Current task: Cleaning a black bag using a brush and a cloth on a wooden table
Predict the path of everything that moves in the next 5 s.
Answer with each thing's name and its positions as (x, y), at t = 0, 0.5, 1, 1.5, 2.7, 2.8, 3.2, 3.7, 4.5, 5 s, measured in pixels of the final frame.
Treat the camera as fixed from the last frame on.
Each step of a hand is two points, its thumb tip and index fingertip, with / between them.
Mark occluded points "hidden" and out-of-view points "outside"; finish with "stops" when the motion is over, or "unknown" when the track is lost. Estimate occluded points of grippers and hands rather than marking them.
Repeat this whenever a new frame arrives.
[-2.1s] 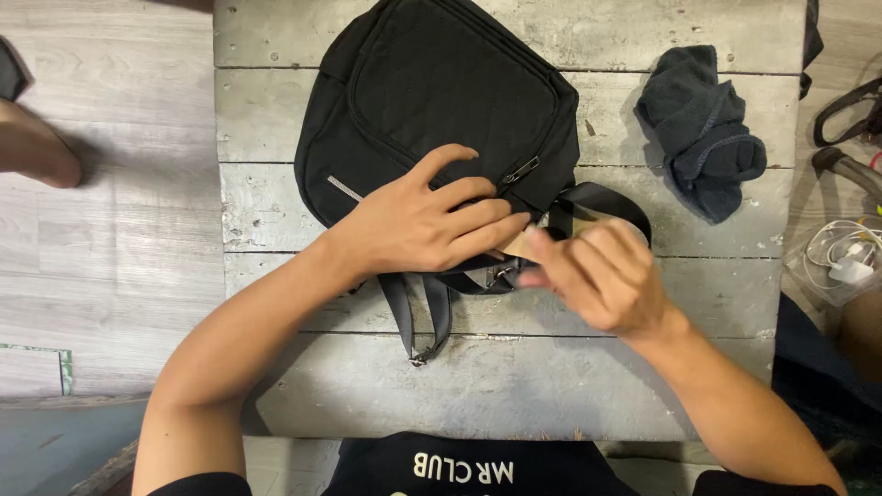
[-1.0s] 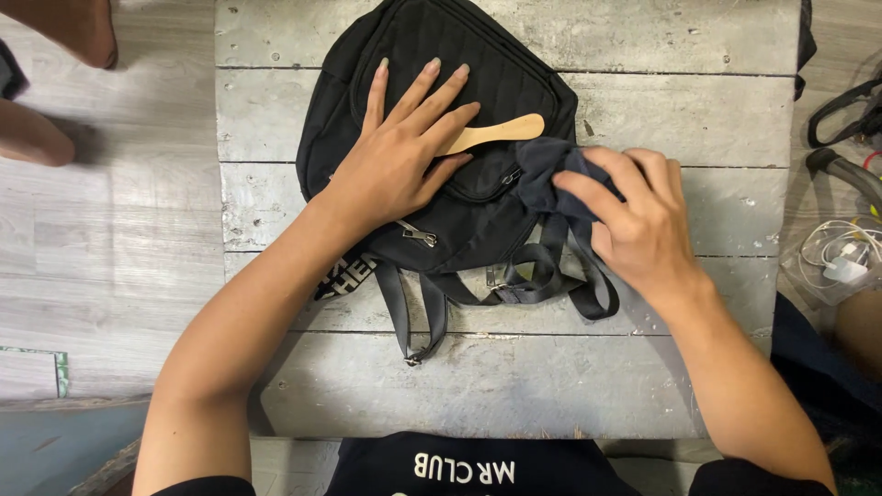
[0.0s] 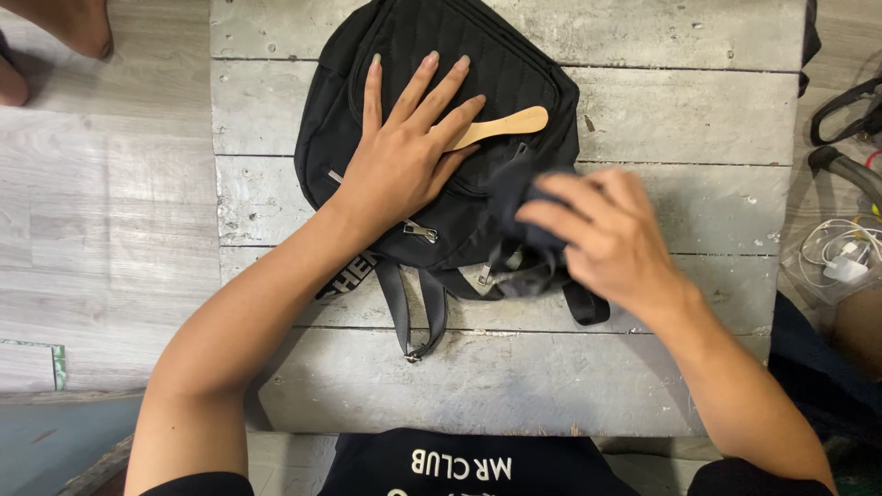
wooden-handled brush: (475, 131) (476, 131) (477, 134) (478, 133) (515, 220) (537, 201) (593, 154) (596, 160) (553, 197) (562, 184)
dark grey-blue cloth: (524, 207) (475, 265) (517, 223) (481, 255) (699, 130) stops
left hand: (475, 148)/(481, 98) (475, 146)/(481, 99) (472, 149)/(482, 103) (475, 148)/(482, 101) (509, 194)/(530, 175) (510, 220)/(531, 144) (481, 203)/(505, 150) (486, 204)/(503, 137) stops
right hand: (564, 203)/(521, 212) (523, 259)/(480, 274) (558, 215)/(522, 223) (516, 260)/(492, 267) (523, 231)/(524, 208) (562, 204)/(557, 178) (619, 175)/(625, 169) (607, 176)/(604, 150) (574, 213)/(567, 188) (580, 201)/(571, 166)

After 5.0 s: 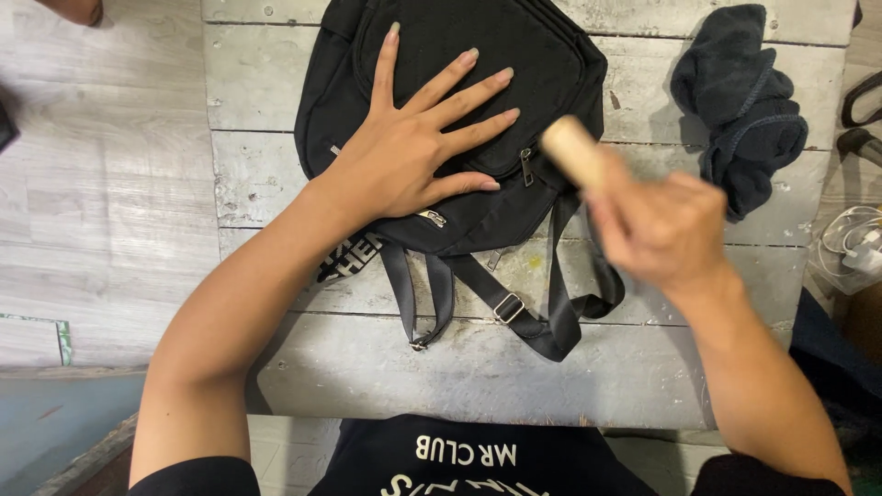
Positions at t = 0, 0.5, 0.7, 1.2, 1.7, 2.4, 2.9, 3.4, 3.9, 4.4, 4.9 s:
wooden-handled brush: (586, 165) (586, 164) (569, 186) (611, 138) (581, 169) (570, 193) (519, 246) (523, 235) (533, 231) (509, 250) (522, 237)
right hand: (604, 184)/(596, 146) (607, 185)/(604, 142) (581, 207)/(581, 166) (618, 160)/(623, 124) (608, 189)/(605, 153) (582, 215)/(576, 176) (539, 261)/(528, 226) (547, 251)/(531, 217) (550, 248)/(549, 212) (527, 265)/(521, 235) (546, 252)/(539, 220)

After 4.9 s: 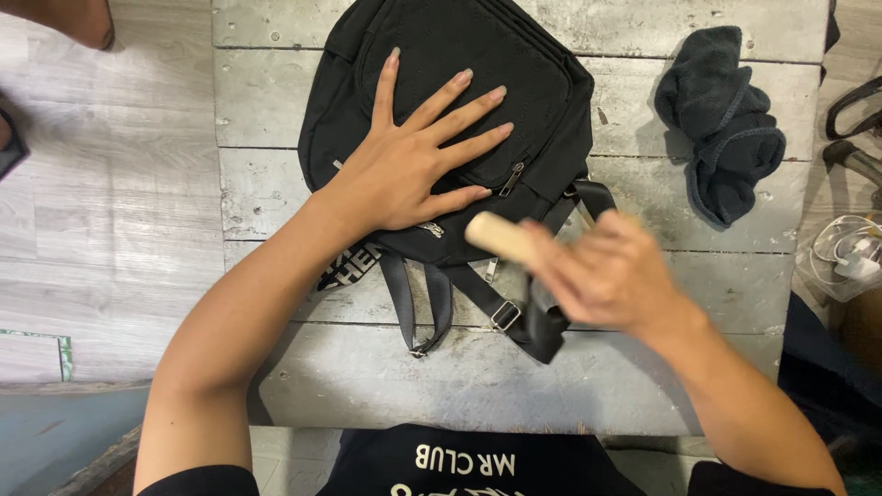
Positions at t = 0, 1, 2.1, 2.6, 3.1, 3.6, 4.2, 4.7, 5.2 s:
wooden-handled brush: (515, 245) (505, 263) (519, 240) (533, 227) (504, 259) (542, 220) (512, 250) (559, 198) (546, 213)
left hand: (488, 193)/(512, 126) (487, 193)/(511, 125) (486, 194)/(508, 127) (481, 170)/(509, 127) (481, 167)/(509, 127) (475, 157)/(468, 139) (471, 154)/(461, 142) (483, 172)/(470, 165) (480, 182)/(462, 158)
right hand: (539, 259)/(531, 228) (519, 278)/(509, 244) (544, 255)/(529, 226) (543, 247)/(552, 208) (519, 272)/(511, 236) (567, 244)/(558, 215) (540, 269)/(538, 251) (578, 224)/(575, 187) (571, 238)/(564, 201)

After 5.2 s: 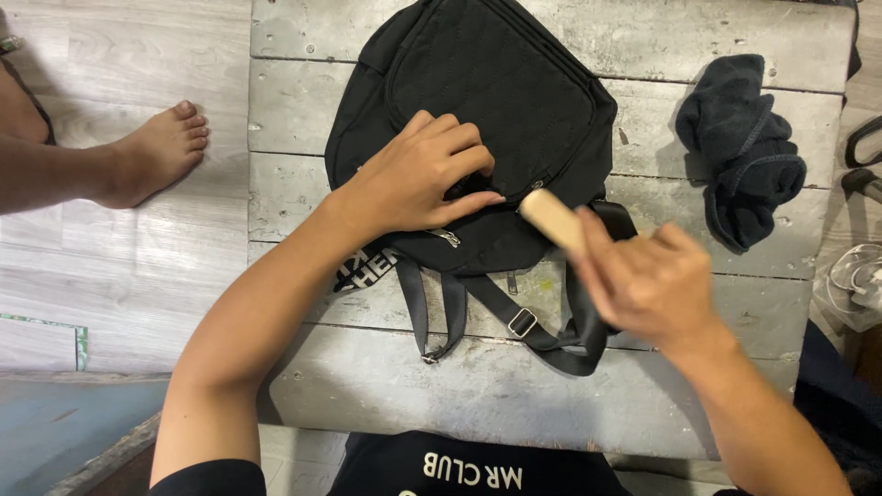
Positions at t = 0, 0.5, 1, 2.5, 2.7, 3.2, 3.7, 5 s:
wooden-handled brush: (564, 229) (528, 264) (563, 233) (526, 269) (562, 235) (530, 265) (563, 231) (523, 263)
right hand: (588, 254)/(582, 218) (551, 287)/(543, 254) (577, 255)/(577, 222) (548, 286)/(538, 249) (576, 254)/(573, 216) (548, 282)/(540, 246) (580, 245)/(576, 212) (550, 275)/(540, 252)

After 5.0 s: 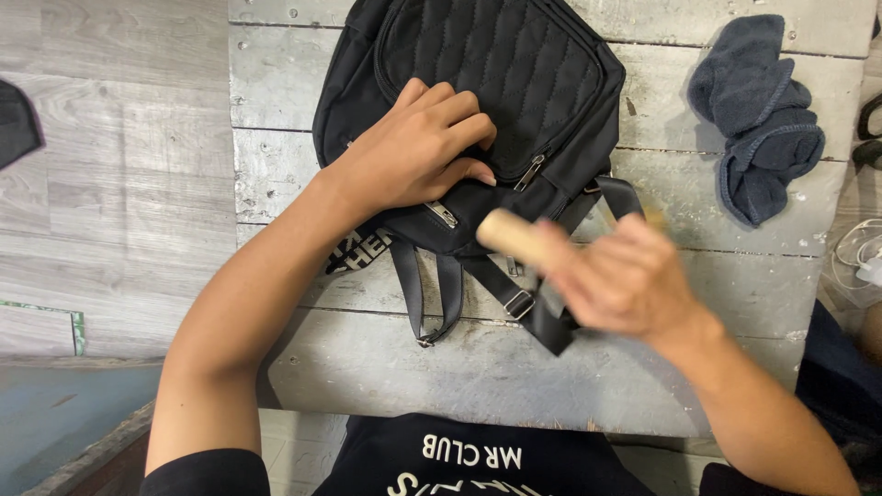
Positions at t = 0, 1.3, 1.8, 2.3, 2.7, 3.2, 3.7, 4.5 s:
wooden-handled brush: (526, 244) (540, 228) (518, 258) (577, 201) (579, 202) (522, 259) (580, 200) (714, 127)
right hand: (555, 256)/(544, 232) (569, 242)/(561, 208) (535, 274)/(525, 241) (587, 216)/(591, 182) (591, 216)/(595, 183) (539, 272)/(529, 238) (595, 218)/(595, 178) (702, 142)/(726, 113)

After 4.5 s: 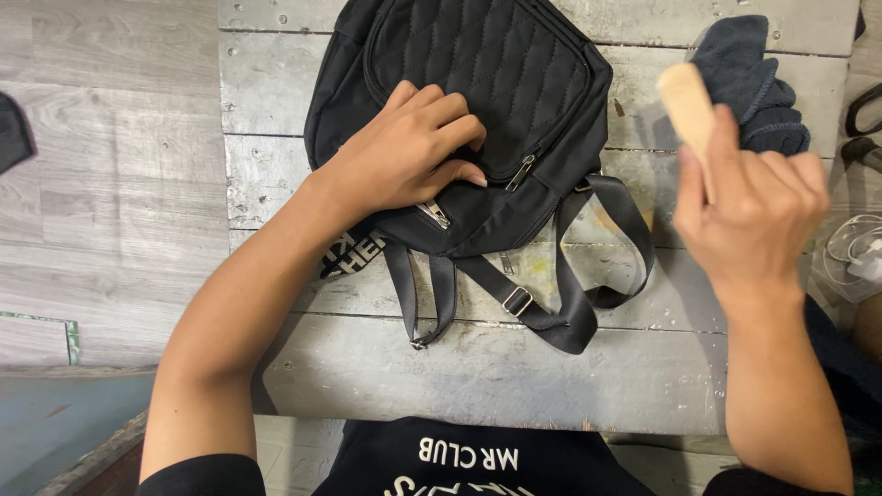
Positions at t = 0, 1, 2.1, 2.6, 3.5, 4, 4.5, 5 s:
black quilted backpack: (458, 110) (457, 114) (455, 115) (457, 115) (458, 111) (457, 112) (465, 121) (481, 164)
wooden-handled brush: (697, 127) (630, 132) (630, 132) (630, 132) (630, 132) (630, 132) (654, 130) (575, 173)
dark grey-blue cloth: (748, 94) (491, 236) (472, 242) (541, 198) (722, 97) (732, 117) stops
left hand: (490, 176)/(469, 149) (483, 176)/(469, 151) (487, 194)/(478, 160) (482, 196)/(477, 164) (501, 215)/(491, 163) (516, 270)/(492, 237) (445, 123)/(423, 18) (455, 101)/(452, 24)
right hand: (689, 142)/(712, 113) (540, 254)/(489, 253) (516, 262)/(480, 255) (593, 200)/(547, 188) (738, 151)/(722, 107) (602, 178)/(654, 160) (663, 154)/(674, 125) (617, 191)/(599, 160)

